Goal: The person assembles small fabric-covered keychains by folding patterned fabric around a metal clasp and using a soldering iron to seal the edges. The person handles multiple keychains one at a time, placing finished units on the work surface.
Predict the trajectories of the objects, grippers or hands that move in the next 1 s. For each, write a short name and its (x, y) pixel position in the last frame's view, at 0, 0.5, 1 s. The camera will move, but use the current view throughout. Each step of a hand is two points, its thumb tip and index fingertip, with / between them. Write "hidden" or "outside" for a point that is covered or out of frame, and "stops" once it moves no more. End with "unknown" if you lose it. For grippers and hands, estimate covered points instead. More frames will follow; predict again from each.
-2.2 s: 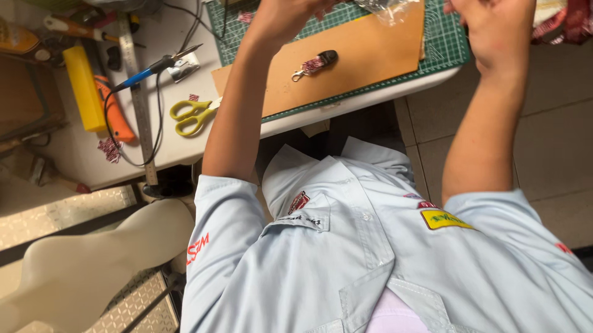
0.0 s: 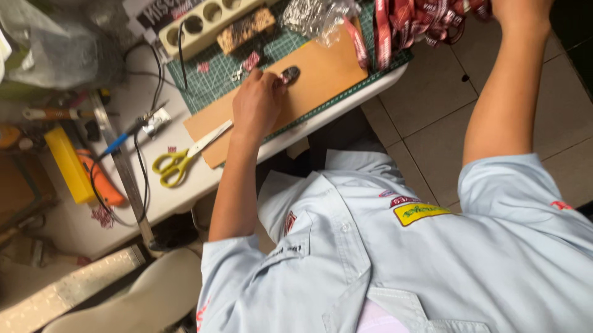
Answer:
red patterned keychain with black buckle and metal clasp: (283, 79) (294, 86) hidden
left hand: (283, 88)/(276, 80) (294, 83)/(275, 61) (239, 123)/(217, 93)

